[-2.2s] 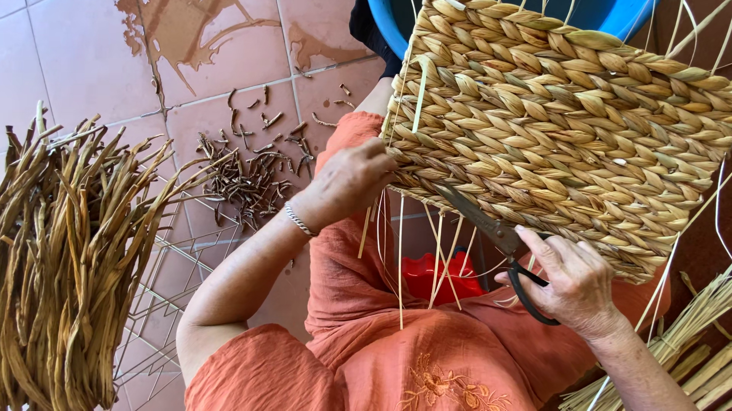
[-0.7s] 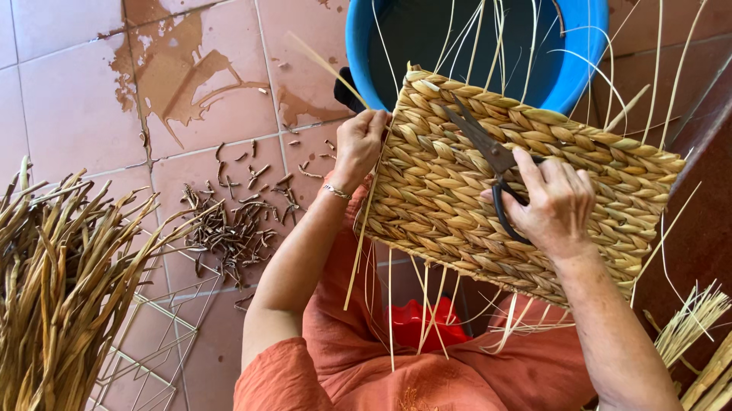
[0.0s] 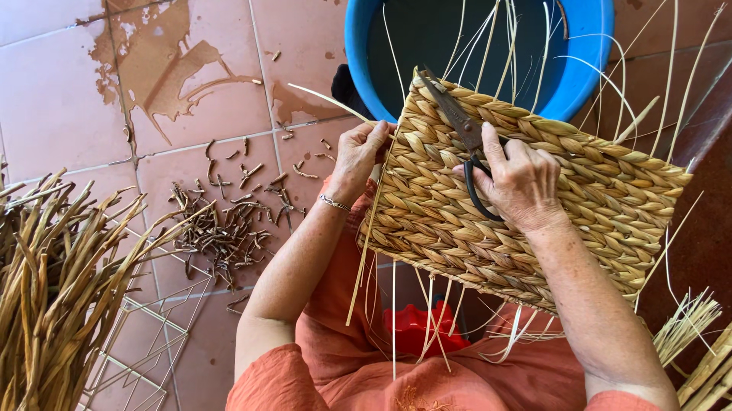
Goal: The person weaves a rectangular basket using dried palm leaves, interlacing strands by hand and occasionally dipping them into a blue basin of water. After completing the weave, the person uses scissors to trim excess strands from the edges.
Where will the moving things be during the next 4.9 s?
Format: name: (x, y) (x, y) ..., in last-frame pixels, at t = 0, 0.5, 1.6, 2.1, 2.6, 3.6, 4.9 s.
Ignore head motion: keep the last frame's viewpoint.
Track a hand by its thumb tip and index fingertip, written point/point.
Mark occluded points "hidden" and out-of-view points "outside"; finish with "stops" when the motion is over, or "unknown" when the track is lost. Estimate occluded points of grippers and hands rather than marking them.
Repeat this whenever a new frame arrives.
woven rectangular basket with yellow frame: (522, 194) (519, 191) (516, 188) (511, 186) (500, 179) (466, 173) (470, 161)
black-handled scissors: (471, 137) (504, 145) (525, 131) (475, 225) (462, 240) (662, 317) (675, 315)
left hand: (383, 124)/(397, 130) (385, 123)/(394, 127) (389, 124)/(390, 106) (379, 149)/(375, 132) (366, 164)/(359, 149) (343, 147)/(342, 136) (344, 135)/(339, 127)
right hand: (456, 171)/(486, 125) (486, 178)/(514, 136) (502, 155)/(527, 127) (474, 262)/(491, 213) (463, 271)/(476, 227) (629, 322)/(660, 331) (548, 261)/(595, 241)

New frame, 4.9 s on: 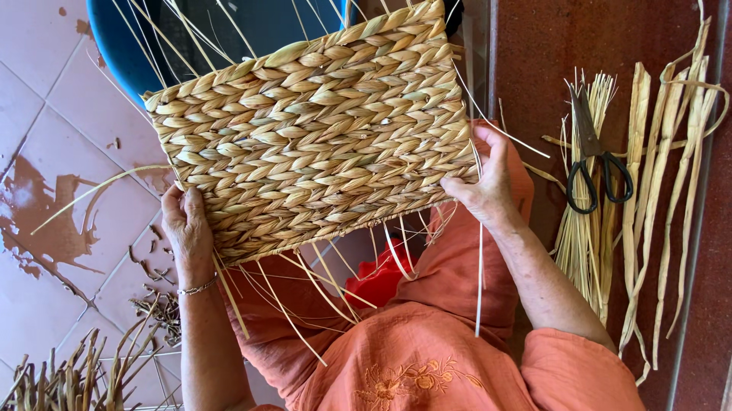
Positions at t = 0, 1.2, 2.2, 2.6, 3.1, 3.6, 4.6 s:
woven rectangular basket with yellow frame: (318, 135) (318, 131) (339, 137) (330, 148) (334, 153) (359, 94) (441, 136)
left hand: (192, 189)/(188, 181) (191, 189)/(190, 180) (201, 194)/(201, 183) (179, 175)/(180, 174) (174, 158)/(192, 169) (122, 139)/(195, 126) (288, 205)/(272, 140)
right hand: (447, 179)/(477, 132) (448, 176)/(468, 135) (445, 145)/(450, 132) (494, 115)/(520, 92) (451, 96)/(456, 62) (555, 85)/(564, 23) (584, 179)/(593, 122)

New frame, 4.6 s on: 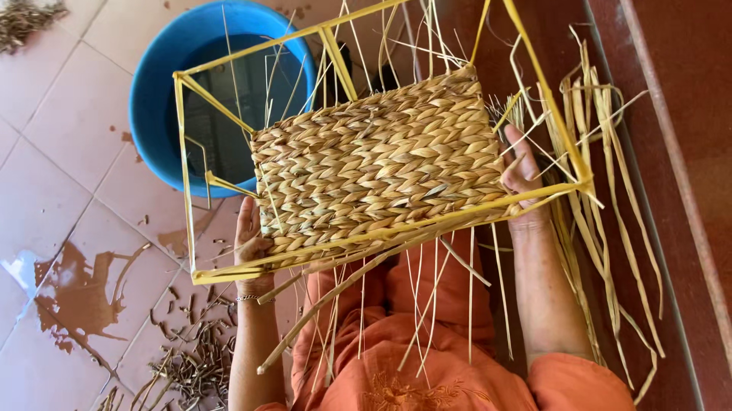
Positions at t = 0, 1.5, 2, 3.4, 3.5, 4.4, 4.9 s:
woven rectangular basket with yellow frame: (380, 166) (416, 199) (412, 198) (407, 203) stops
black-handled scissors: hidden (551, 184) (622, 237) (514, 284) (513, 286) (516, 298) (507, 289)
bunch of dried leaf strand ends: (326, 299) (348, 284) (347, 274) (362, 278) (362, 278) (456, 244) (459, 245)
left hand: (267, 243)/(252, 195) (291, 324)/(310, 319) (472, 254)/(480, 231) (478, 243)/(470, 235) (478, 243)/(470, 236) (463, 250)/(455, 246) (464, 252)/(451, 249)
right hand: (504, 177)/(509, 130) (566, 212)/(569, 202) (599, 257)/(636, 242) (556, 288)/(490, 294) (545, 289)/(488, 298) (555, 298)/(496, 312) (532, 289)/(485, 301)

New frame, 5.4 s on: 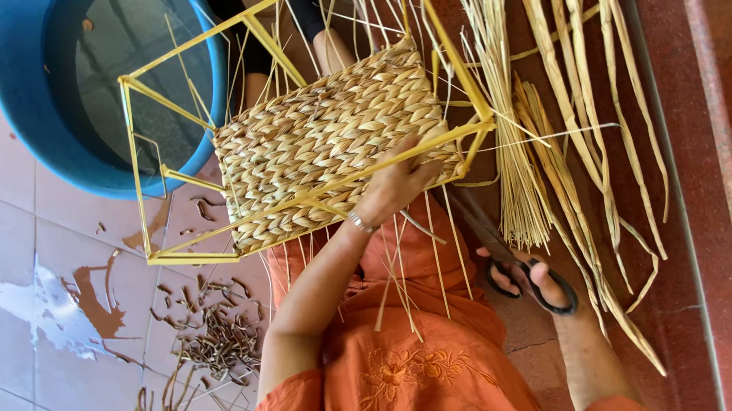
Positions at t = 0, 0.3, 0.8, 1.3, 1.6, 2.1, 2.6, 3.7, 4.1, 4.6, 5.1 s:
woven rectangular basket with yellow frame: (334, 146) (322, 154) (320, 155) (318, 158) (322, 158) (321, 143) (321, 143) (302, 133) (301, 134) (301, 134) (311, 131)
black-handled scissors: (501, 251) (507, 256) (523, 237) (508, 229) (504, 233) (528, 259) (460, 218) (407, 206) (411, 211) (407, 202) (388, 195)
bunch of dried leaf strand ends: (421, 166) (449, 134) (454, 140) (464, 142) (459, 135) (409, 184) (237, 280) (320, 162) (321, 159) (333, 150) (330, 154)
left hand: (439, 165)/(423, 149) (461, 149)/(447, 148) (467, 154)/(457, 149) (473, 161)/(463, 152) (465, 156)/(460, 147) (404, 201)/(407, 178) (246, 262)/(246, 252) (334, 165)/(330, 160) stops
right hand: (540, 269)/(480, 253) (553, 258)/(488, 262) (566, 223)/(505, 250) (544, 218)/(491, 240) (537, 229)/(489, 250) (561, 284)/(507, 260) (453, 249)/(466, 202) (431, 203)/(397, 178) (421, 235)/(404, 191) (411, 241)/(405, 186) (397, 217)/(385, 180)

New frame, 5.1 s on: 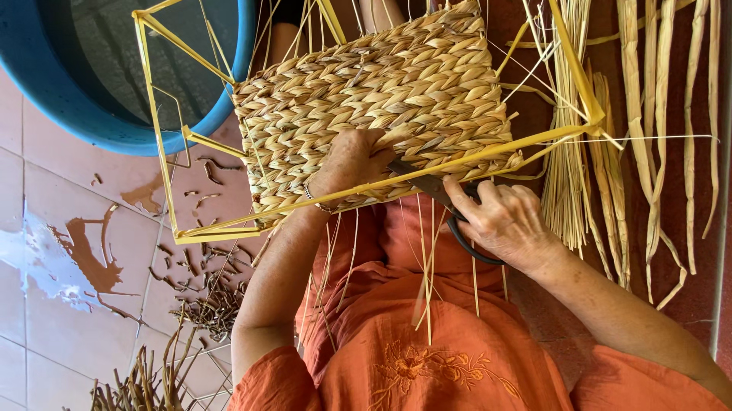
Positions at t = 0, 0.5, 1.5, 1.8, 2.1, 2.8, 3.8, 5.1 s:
black-handled scissors: (448, 194) (480, 213) (489, 206) (486, 202) (502, 210) (489, 195) (478, 188) (504, 203)
bunch of dried leaf strand ends: (389, 139) (376, 112) (439, 130) (436, 127) (405, 87) (420, 115) (436, 117) (392, 96)
left hand: (393, 153)/(385, 150) (382, 129)/(381, 126) (438, 147)/(427, 139) (436, 145)/(426, 138) (412, 111)/(405, 115) (428, 127)/(419, 129) (427, 132)/(412, 132) (396, 117)/(391, 124)
right hand: (452, 219)/(450, 178) (472, 241)/(484, 194) (483, 233)/(495, 191) (488, 229)/(491, 187) (490, 239)/(505, 192) (485, 232)/(501, 184) (474, 213)/(484, 168) (492, 237)/(507, 182)

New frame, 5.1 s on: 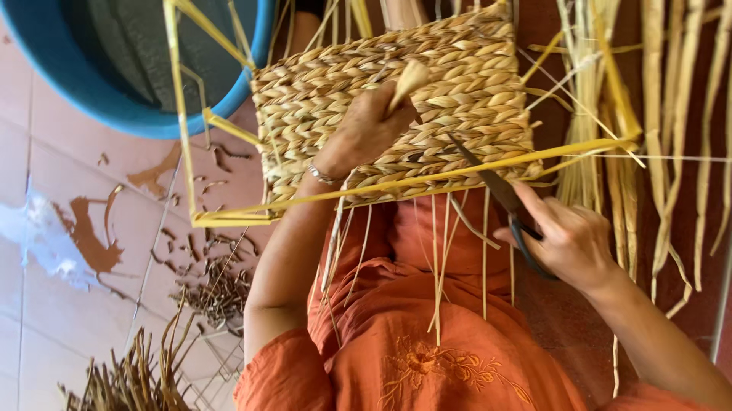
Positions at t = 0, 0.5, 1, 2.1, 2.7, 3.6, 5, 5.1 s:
woven rectangular basket with yellow frame: (391, 112) (391, 112) (391, 112) (391, 112) (391, 112) (388, 93) (381, 113) (376, 114)
black-handled scissors: (509, 201) (470, 200) (431, 188) (431, 185) (409, 181) (396, 177) (381, 232) (404, 230)
bunch of dried leaf strand ends: (405, 87) (278, 226) (286, 236) (313, 237) (281, 241) (246, 246) stops
left hand: (408, 109)/(402, 116) (282, 235)/(278, 218) (285, 239)/(279, 223) (310, 241)/(310, 223) (228, 259)/(186, 255) (307, 183)/(304, 168) (275, 217)/(283, 188) (278, 232)/(283, 194)
right hand: (496, 234)/(514, 181) (468, 239)/(474, 185) (446, 222)/(430, 173) (435, 211)/(425, 168) (429, 211)/(410, 167) (422, 201)/(384, 164) (404, 272)/(382, 227) (420, 267)/(403, 221)

